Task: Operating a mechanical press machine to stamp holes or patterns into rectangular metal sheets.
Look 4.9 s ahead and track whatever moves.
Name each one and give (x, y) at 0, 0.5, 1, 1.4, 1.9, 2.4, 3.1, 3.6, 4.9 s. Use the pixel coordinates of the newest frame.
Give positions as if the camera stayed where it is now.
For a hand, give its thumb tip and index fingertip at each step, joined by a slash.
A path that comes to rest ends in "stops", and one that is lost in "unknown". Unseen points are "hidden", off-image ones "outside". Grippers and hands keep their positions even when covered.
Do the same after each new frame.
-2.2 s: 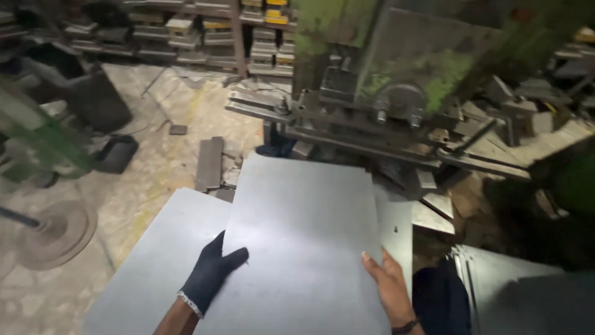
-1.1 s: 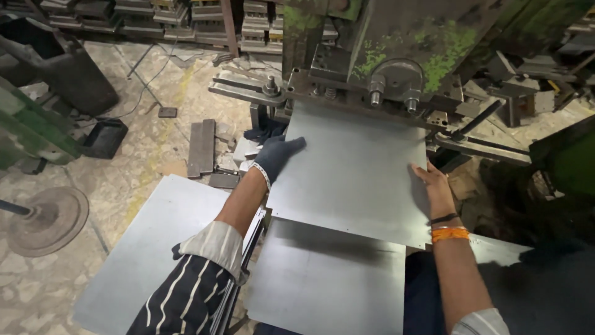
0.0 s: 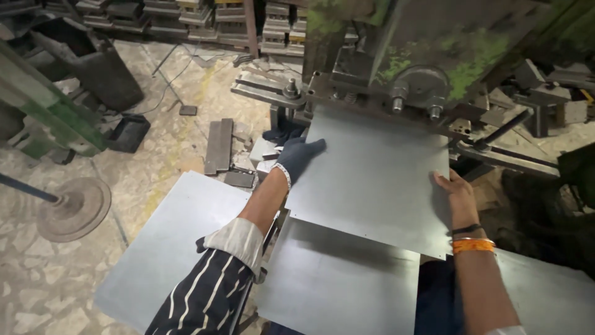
notched grey metal sheet: (375, 169) (364, 167) (362, 167) (359, 167) (356, 170) (341, 259) (348, 249) stops
left hand: (326, 144)/(317, 142) (330, 144)/(318, 140) (327, 147)/(316, 141) (324, 145)/(313, 142) (326, 145)/(313, 140) (291, 248)/(288, 217) (313, 234)/(298, 207) (294, 243)/(288, 218) (225, 213)/(217, 202)
right hand: (435, 171)/(438, 167) (428, 170)/(430, 166) (424, 171)/(426, 169) (422, 172)/(423, 171) (419, 173)/(423, 166) (410, 285)/(416, 260) (396, 257)/(429, 242) (394, 258)/(422, 239) (247, 243)/(254, 226)

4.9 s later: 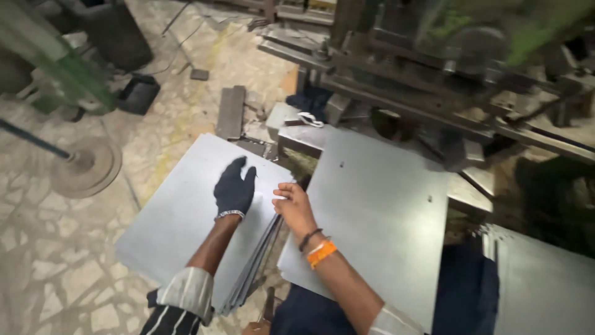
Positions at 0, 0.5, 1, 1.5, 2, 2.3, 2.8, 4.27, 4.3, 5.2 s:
notched grey metal sheet: (205, 219) (218, 210) (218, 203) (221, 209) (217, 208) (218, 209) (215, 207) (169, 192) (169, 190) (224, 199)
left hand: (254, 168)/(245, 157) (184, 165)/(156, 171) (212, 163)/(181, 153) (179, 165)/(160, 164) (172, 172)/(163, 169) (179, 176)/(160, 167) (186, 174)/(163, 159) (146, 114)/(136, 134) (147, 119)/(134, 136) (126, 152)/(126, 149)
right hand: (275, 201)/(282, 186) (252, 205)/(261, 193) (258, 211)/(263, 196) (247, 223)/(266, 210) (256, 207)/(272, 204) (263, 209)/(271, 211) (254, 194)/(265, 176) (248, 211)/(242, 182) (248, 211)/(241, 182) (298, 175)/(301, 166)

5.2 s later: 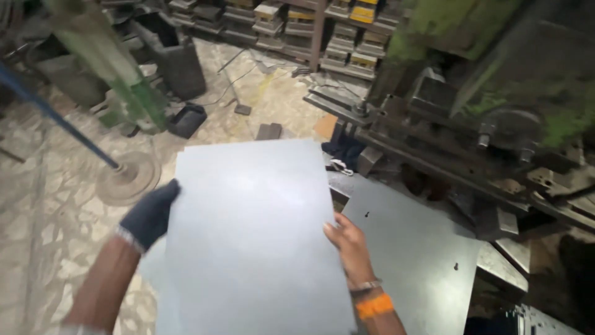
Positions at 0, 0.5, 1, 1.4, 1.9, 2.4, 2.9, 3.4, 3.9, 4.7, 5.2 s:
notched grey metal sheet: (253, 244) (357, 249) (421, 226) (411, 204) (421, 204) (417, 195) (413, 193) (417, 194) (419, 200) (381, 279) (380, 281)
left hand: (172, 186)/(173, 183) (316, 243)/(316, 230) (377, 217)/(367, 197) (382, 178)/(374, 171) (394, 176)/(384, 173) (391, 174)/(379, 170) (386, 173)/(377, 170) (386, 172)/(375, 167) (390, 173)/(374, 168) (337, 266)/(335, 239) (353, 256)/(339, 216)
right hand: (328, 231)/(331, 221) (453, 279)/(458, 261) (523, 286)/(517, 271) (508, 227)/(509, 220) (518, 224)/(519, 222) (514, 219)/(514, 221) (505, 216)/(505, 219) (506, 216)/(508, 220) (506, 216)/(508, 220) (473, 328)/(482, 305) (446, 312)/(475, 307)

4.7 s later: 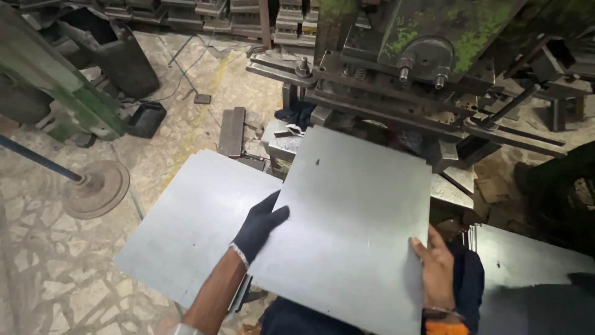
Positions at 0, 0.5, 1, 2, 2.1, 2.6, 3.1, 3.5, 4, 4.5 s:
notched grey metal sheet: (351, 228) (352, 231) (367, 220) stops
notched grey metal sheet: (197, 228) (197, 228) (197, 228) (186, 224) (177, 226) (177, 173) (243, 151) (351, 177) (371, 150) (369, 139)
left hand: (285, 213)/(283, 191) (305, 204)/(288, 170) (260, 170)/(259, 167) (138, 187)/(127, 202) (128, 188)/(116, 205) (104, 156)/(104, 178) (164, 126)/(166, 126) (283, 171)/(285, 158) (319, 131)/(304, 122) (322, 115)/(313, 113)
right hand: (414, 242)/(422, 222) (396, 237)/(421, 228) (272, 191)/(275, 175) (224, 239)/(229, 215) (222, 240)/(227, 216) (234, 184)/(262, 161) (315, 179)/(316, 163) (417, 198)/(427, 175) (439, 163)/(444, 153) (433, 143)/(437, 138)

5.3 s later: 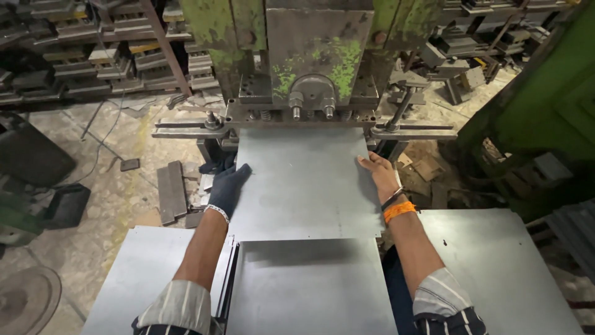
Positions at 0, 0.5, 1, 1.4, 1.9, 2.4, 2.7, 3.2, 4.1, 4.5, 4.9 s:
notched grey metal sheet: (304, 175) (302, 173) (302, 172) (308, 214) (307, 249) (311, 251) (307, 241) stops
notched grey metal sheet: (149, 279) (149, 279) (149, 279) (149, 279) (149, 279) (149, 279) (149, 279) (76, 316) (91, 307) (133, 313) (119, 311)
left hand: (251, 166)/(245, 164) (251, 164)/(245, 162) (253, 163)/(246, 163) (252, 222)/(236, 208) (237, 250)/(223, 234) (252, 257)/(234, 237) (220, 245)/(220, 240) (168, 246)/(150, 235) (149, 256)/(129, 245) (93, 296)/(63, 312) (66, 306)/(55, 333)
right hand: (361, 158)/(362, 153) (357, 157)/(368, 156) (357, 153)/(358, 151) (368, 213)/(370, 194) (369, 240)/(380, 226) (345, 246)/(375, 228) (234, 260)/(237, 240) (184, 288)/(190, 276) (188, 298)/(191, 276) (197, 323)/(196, 291) (195, 325)/(196, 289)

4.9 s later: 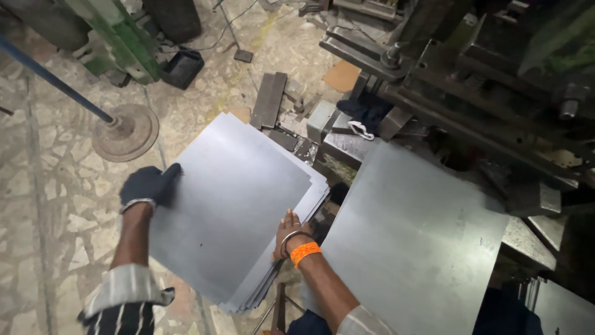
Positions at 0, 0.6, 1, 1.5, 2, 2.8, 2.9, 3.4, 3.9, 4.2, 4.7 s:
notched grey metal sheet: (228, 207) (220, 218) (207, 176) (250, 182) (266, 197) (356, 233) (386, 234) (514, 257) (516, 236) (509, 218) (523, 203)
left hand: (182, 168)/(162, 183) (208, 190)/(191, 190) (144, 162)/(137, 171) (170, 171)/(178, 178) (183, 179)/(191, 195) (264, 183)/(266, 192) (291, 194)/(293, 192) (393, 210)/(382, 187) (410, 191)/(395, 172) (398, 167)/(393, 154) (420, 150)/(408, 139)
right hand: (274, 253)/(284, 219) (257, 257)/(283, 225) (269, 190)/(293, 174) (328, 185)/(325, 186) (328, 164)/(339, 119) (417, 241)/(425, 213) (444, 242)/(454, 217) (546, 260)/(550, 241) (555, 245)/(558, 231) (558, 228)/(562, 221) (563, 208)/(560, 204)

